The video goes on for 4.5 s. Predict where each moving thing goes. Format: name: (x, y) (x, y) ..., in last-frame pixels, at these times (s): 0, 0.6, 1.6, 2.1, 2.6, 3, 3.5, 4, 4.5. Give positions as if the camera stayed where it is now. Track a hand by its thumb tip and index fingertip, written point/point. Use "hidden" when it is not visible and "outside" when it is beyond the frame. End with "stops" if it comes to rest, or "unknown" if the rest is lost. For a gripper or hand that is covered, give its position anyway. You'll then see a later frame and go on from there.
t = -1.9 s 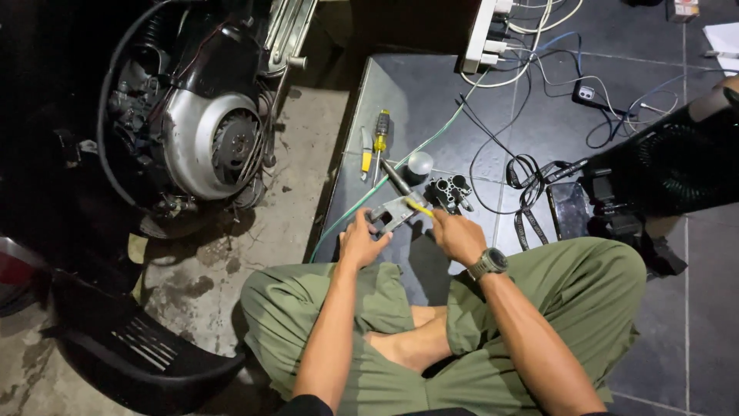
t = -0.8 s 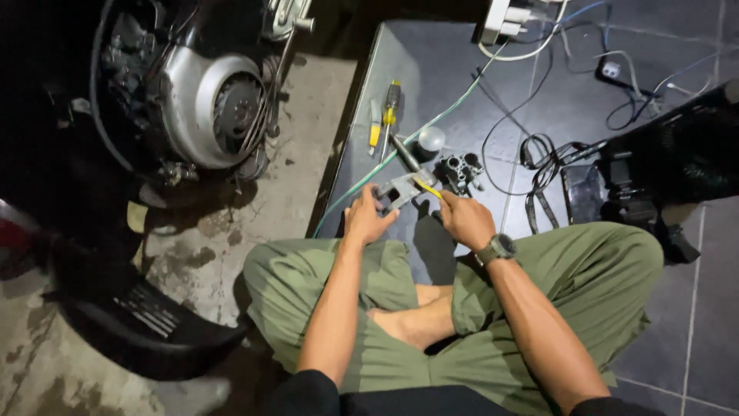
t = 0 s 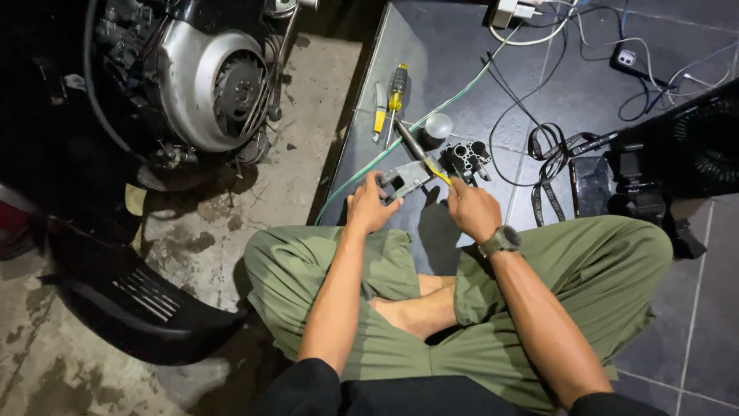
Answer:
yellow toothbrush: (441, 174) (439, 177) (432, 181) (436, 178) (436, 181) (442, 176) (431, 186) (442, 179) (427, 192)
right hand: (453, 191)/(452, 183) (449, 190)/(448, 184) (444, 193)/(441, 189) (447, 191)/(444, 184) (449, 192)/(444, 188) (451, 188)/(450, 183) (446, 196)/(441, 190) (456, 190)/(453, 184) (444, 199)/(438, 193)

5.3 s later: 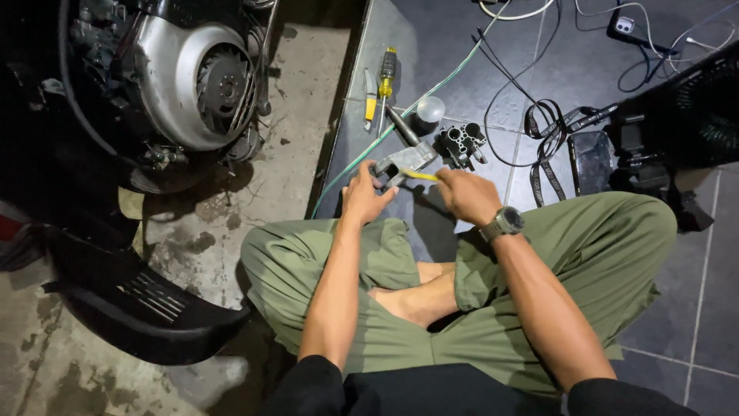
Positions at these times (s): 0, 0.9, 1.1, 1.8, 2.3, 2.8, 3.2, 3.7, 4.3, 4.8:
yellow toothbrush: (426, 177) (438, 163) (422, 170) (422, 155) (432, 148) (427, 155) (426, 157) (417, 161) (430, 153) (415, 162)
right hand: (441, 184)/(439, 179) (454, 172)/(452, 166) (439, 175)/(436, 170) (442, 151)/(440, 152) (455, 145)/(449, 147) (451, 152)/(442, 154) (448, 155)/(438, 156) (441, 159)/(434, 158) (453, 152)/(446, 152) (442, 160)/(430, 157)

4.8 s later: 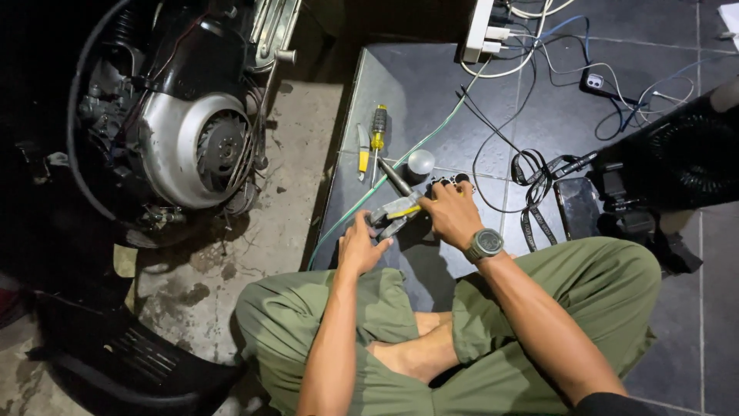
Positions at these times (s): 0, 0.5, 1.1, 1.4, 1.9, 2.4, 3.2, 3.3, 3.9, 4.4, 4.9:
yellow toothbrush: (410, 210) (417, 204) (418, 202) (424, 197) (419, 200) (407, 208) (404, 208) (414, 201) (420, 197) (403, 202) (398, 201)
right hand: (436, 208)/(424, 205) (437, 205)/(432, 203) (437, 203)/(434, 203) (448, 197)/(440, 195) (443, 201)/(433, 200) (427, 208)/(425, 206) (428, 208)/(421, 207) (432, 201)/(430, 203) (440, 201)/(432, 195) (426, 204)/(418, 201) (418, 205)/(415, 200)

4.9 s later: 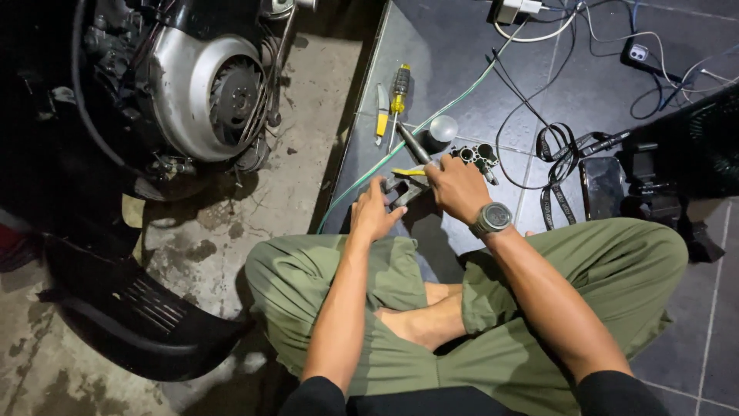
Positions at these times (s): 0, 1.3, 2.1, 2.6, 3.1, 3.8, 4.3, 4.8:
yellow toothbrush: (415, 173) (427, 169) (441, 163) (438, 167) (433, 170) (453, 165) (454, 170) (442, 178)
left hand: (402, 212)/(383, 183) (401, 214)/(383, 184) (402, 214)/(381, 184) (383, 190)/(367, 180) (324, 162)/(378, 157) (362, 170)/(366, 166) (363, 169)/(367, 169) (339, 164)/(366, 185)
right hand: (435, 179)/(431, 174) (446, 181)/(443, 172) (462, 174)/(459, 172) (458, 180)/(455, 175) (454, 184)/(449, 176) (478, 175)/(473, 170) (479, 177)/(470, 168) (460, 184)/(460, 178)

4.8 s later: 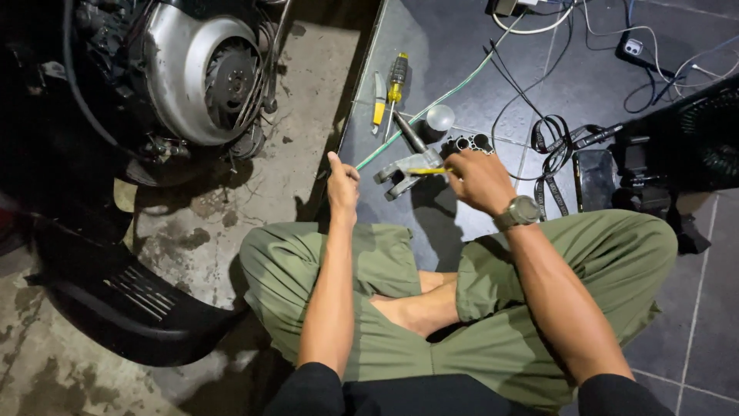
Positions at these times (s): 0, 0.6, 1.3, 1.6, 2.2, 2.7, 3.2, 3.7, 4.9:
yellow toothbrush: (433, 171) (414, 184) (414, 185) (421, 178) (402, 187) (401, 186) (408, 184) (417, 179) (430, 173)
left hand: (330, 157)/(357, 178) (334, 156)/(360, 167) (336, 157)/(363, 166) (338, 157)/(364, 166) (338, 157)/(363, 166) (356, 159)/(364, 164) stops
right hand: (451, 177)/(451, 170) (434, 188)/(434, 180) (429, 189)/(434, 187) (435, 184)/(442, 180) (417, 188)/(419, 188) (417, 188)/(420, 188) (425, 184)/(426, 185) (435, 181)/(439, 184) (448, 178)/(451, 177)

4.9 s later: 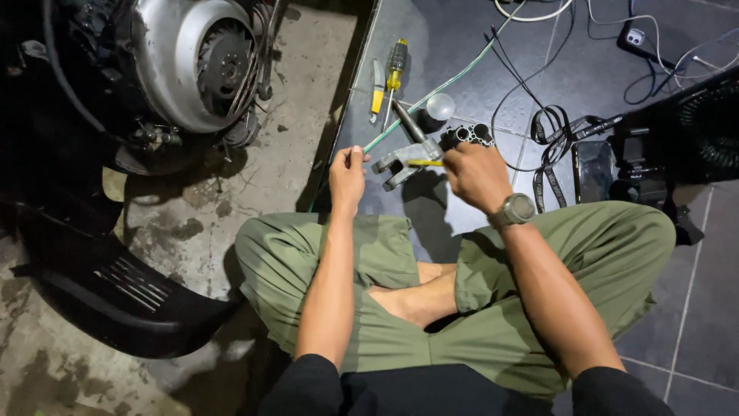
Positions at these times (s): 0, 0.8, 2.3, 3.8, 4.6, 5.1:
right hand: (449, 169)/(451, 168) (456, 173)/(462, 175) (451, 173)/(457, 174) (442, 174)/(447, 175) (440, 180)/(444, 174) (439, 184)/(442, 175)

